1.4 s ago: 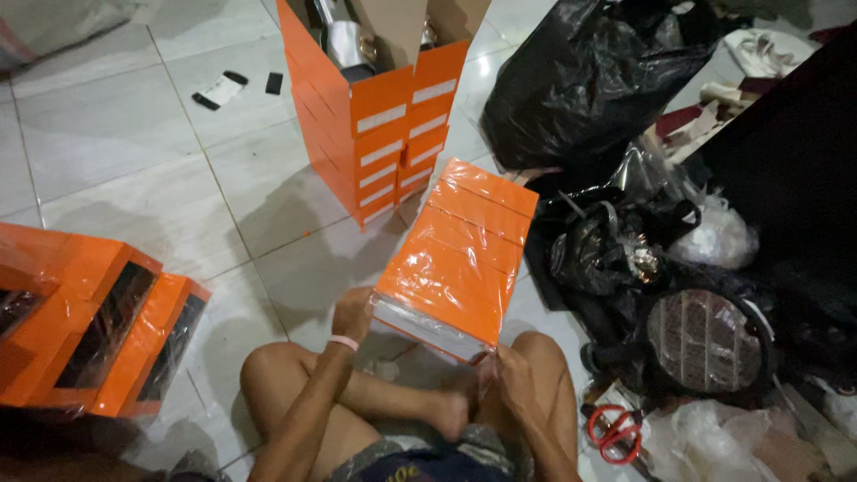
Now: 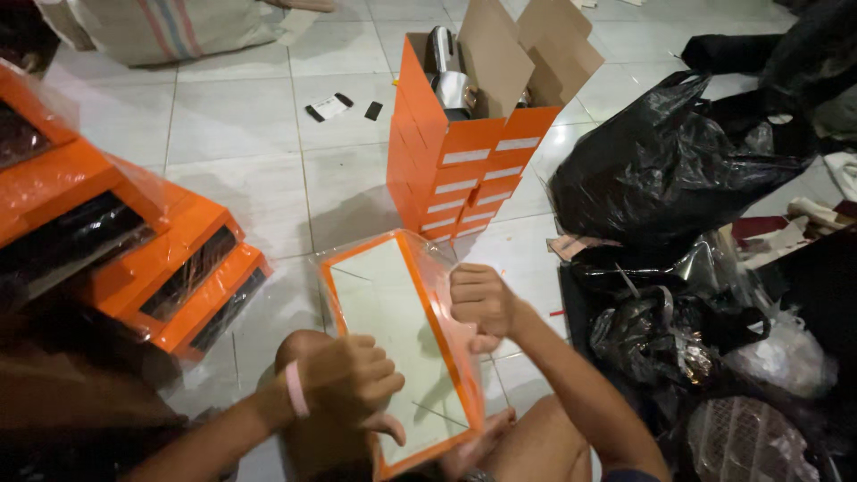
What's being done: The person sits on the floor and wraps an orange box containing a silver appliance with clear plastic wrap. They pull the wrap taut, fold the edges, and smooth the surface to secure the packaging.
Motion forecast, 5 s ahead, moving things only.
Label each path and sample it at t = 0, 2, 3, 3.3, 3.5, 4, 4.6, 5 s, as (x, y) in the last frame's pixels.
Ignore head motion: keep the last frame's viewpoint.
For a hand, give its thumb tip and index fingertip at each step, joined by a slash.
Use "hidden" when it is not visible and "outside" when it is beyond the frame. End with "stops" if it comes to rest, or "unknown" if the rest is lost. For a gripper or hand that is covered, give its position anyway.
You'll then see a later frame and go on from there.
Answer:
plastic-wrapped stack of orange shoeboxes: (406, 348) outside (511, 433) (532, 451) (544, 452) (537, 435) (536, 442) (532, 438)
left hand: (398, 438)/(370, 390) outside/(526, 475) (471, 464)/(446, 410) outside/(446, 454) outside outside outside outside
right hand: (470, 342)/(473, 316) outside (584, 431)/(585, 392) outside/(606, 477) outside outside outside outside

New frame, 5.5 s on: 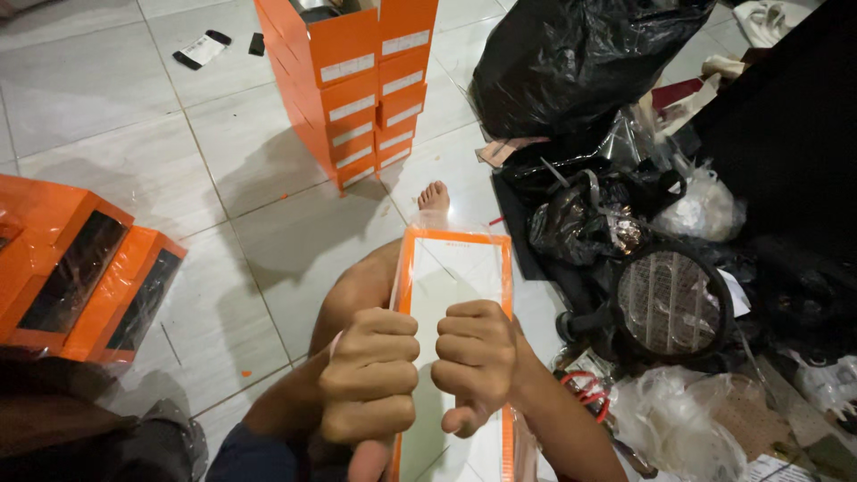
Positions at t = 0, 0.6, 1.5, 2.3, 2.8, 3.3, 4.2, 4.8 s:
plastic-wrapped stack of orange shoeboxes: (453, 351) (454, 357) (466, 350) (459, 345) (463, 344) (470, 349) (466, 349) (460, 347)
left hand: outside/(375, 405) (404, 460)/(379, 429) (518, 279)/(471, 303) (469, 344)/(451, 315) (465, 334)/(464, 326) (470, 334)/(475, 323) (478, 330)/(473, 332) (456, 292)/(457, 291)
right hand: (438, 417)/(468, 374) (444, 392)/(466, 363) (429, 341)/(413, 325) (495, 325)/(484, 318) (487, 316)/(497, 313) (487, 303)/(488, 290) (500, 320)/(503, 320) (506, 329)/(501, 348)

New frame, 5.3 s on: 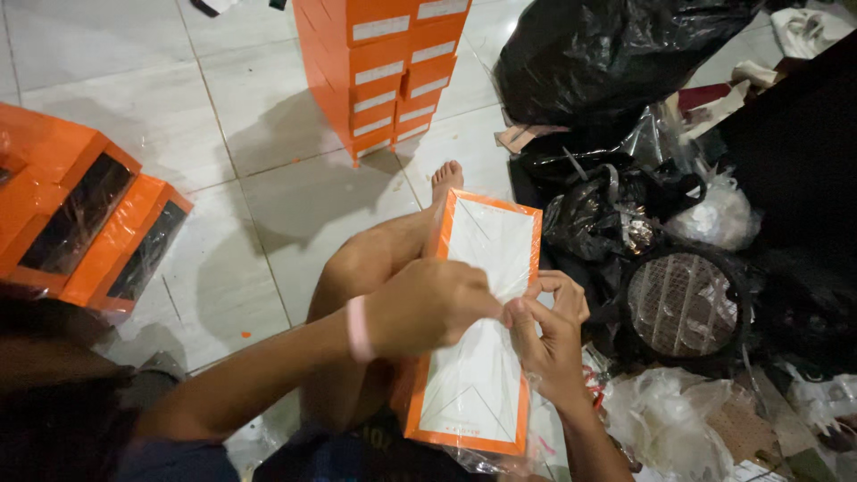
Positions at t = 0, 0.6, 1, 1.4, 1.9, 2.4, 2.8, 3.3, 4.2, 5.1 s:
plastic-wrapped stack of orange shoeboxes: (475, 321) (469, 333) (464, 328) (469, 338) (470, 323) (423, 300) (345, 299) outside outside hidden
left hand: (474, 317)/(491, 320) (468, 302)/(485, 295) (466, 285)/(476, 282) (472, 297)/(487, 293) (469, 283)/(475, 287) (381, 260)/(385, 257) (280, 272)/(252, 207) unknown
right hand: (510, 308)/(505, 320) (495, 277)/(492, 273) (489, 289)/(485, 266) (500, 299)/(500, 290) (497, 277)/(502, 271) (514, 283)/(508, 277) (455, 293)/(438, 286) outside outside (375, 307)/(373, 282)

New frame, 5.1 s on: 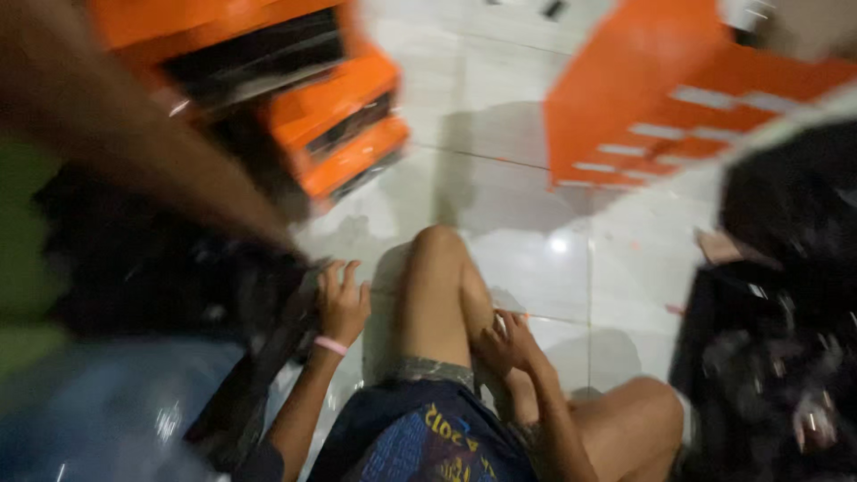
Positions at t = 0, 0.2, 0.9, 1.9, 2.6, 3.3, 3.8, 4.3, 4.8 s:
clear plastic bag: hidden hidden hidden outside outside (543, 370) (525, 302) (541, 319) (535, 342)
left hand: (368, 283)/(359, 266) (367, 311)/(358, 294) (550, 437)/(561, 439) (485, 469)/(499, 471) (594, 480)/outside (459, 204)/(455, 205) (497, 240)/(502, 237) (494, 273)/(492, 268) (508, 289)/(516, 281)
right hand: (486, 323)/(495, 300) (498, 320)/(504, 294) outside outside outside outside (630, 461)/(671, 463) (517, 278)/(522, 273) (552, 297)/(542, 285)

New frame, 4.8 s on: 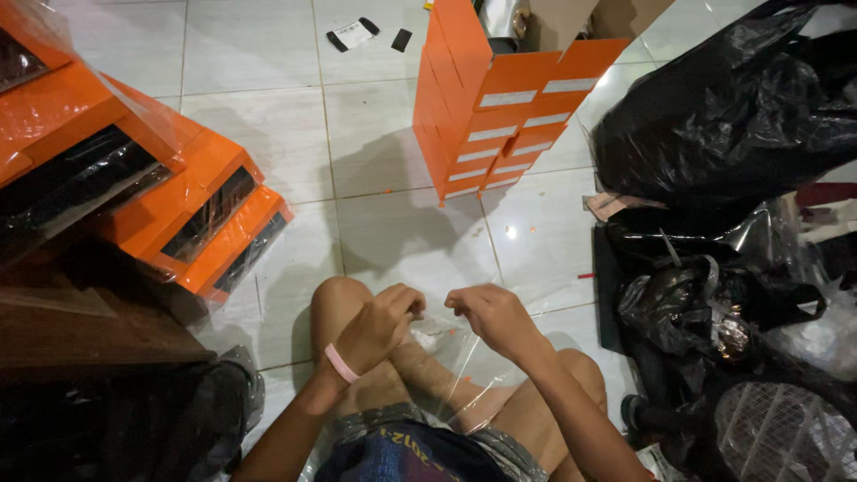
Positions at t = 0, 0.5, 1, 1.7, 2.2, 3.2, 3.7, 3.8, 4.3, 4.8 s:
clear plastic bag: (455, 359) (470, 358) (466, 345) (461, 320) (458, 335) (437, 349) (439, 352) (454, 356) (465, 352) (467, 354)
left hand: (415, 317)/(419, 308) (411, 325)/(425, 317) (428, 321)/(427, 306) (405, 324)/(404, 319) (393, 326)/(401, 311) (444, 318)/(444, 314) (441, 305)/(442, 297) (447, 311)/(452, 295) (452, 321)/(456, 313) (457, 324)/(461, 315)
right hand: (459, 309)/(447, 302) (456, 327)/(444, 319) (470, 316)/(462, 306) (489, 319)/(481, 314) (490, 299)/(487, 291) (474, 316)/(469, 315) (472, 311)/(460, 300) (473, 314)/(464, 301) (486, 327)/(484, 304) (482, 317)/(479, 313)

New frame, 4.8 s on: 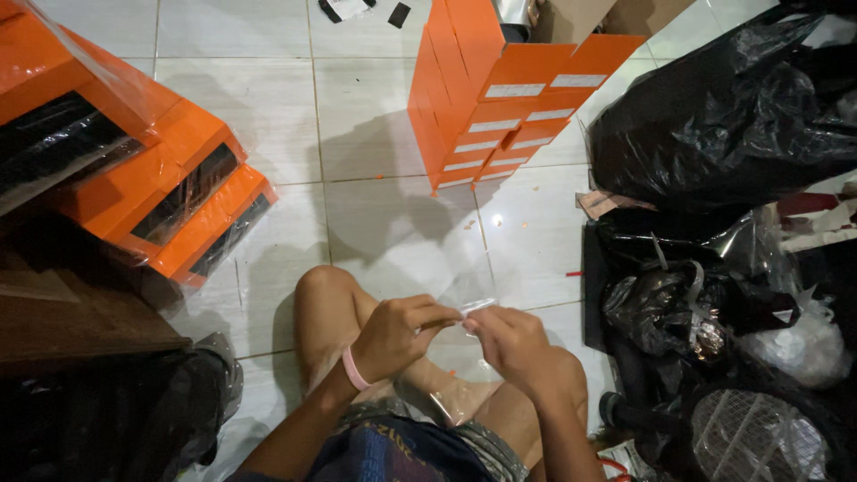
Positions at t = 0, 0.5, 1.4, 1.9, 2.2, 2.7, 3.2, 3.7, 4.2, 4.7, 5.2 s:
clear plastic bag: (458, 355) (460, 349) (452, 362) (476, 359) (505, 330) (471, 343) (436, 332) (441, 335) (422, 325) (423, 146) (423, 146)
stack of orange shoeboxes with open lid: (475, 100) (475, 100) (475, 100) (475, 100) (475, 100) (475, 100) (475, 100) (475, 100) (475, 100) (502, 20) (492, 15)
left hand: (449, 324)/(453, 315) (445, 329)/(429, 324) (485, 312)/(500, 282) (403, 325)/(403, 320) (445, 312)/(432, 297) (437, 308)/(455, 276) (430, 232)/(436, 226) (360, 314)/(363, 307) (348, 316)/(351, 309) (489, 114)/(498, 57) (442, 112)/(460, 56)
right hand: (474, 317)/(472, 312) (465, 345)/(449, 325) (457, 395)/(449, 384) (525, 345)/(551, 349) (506, 345)/(489, 297) (472, 328)/(450, 301) (433, 419)/(432, 407) (491, 385)/(518, 374) (480, 373)/(479, 371) (435, 179)/(465, 152) (406, 160)/(474, 145)

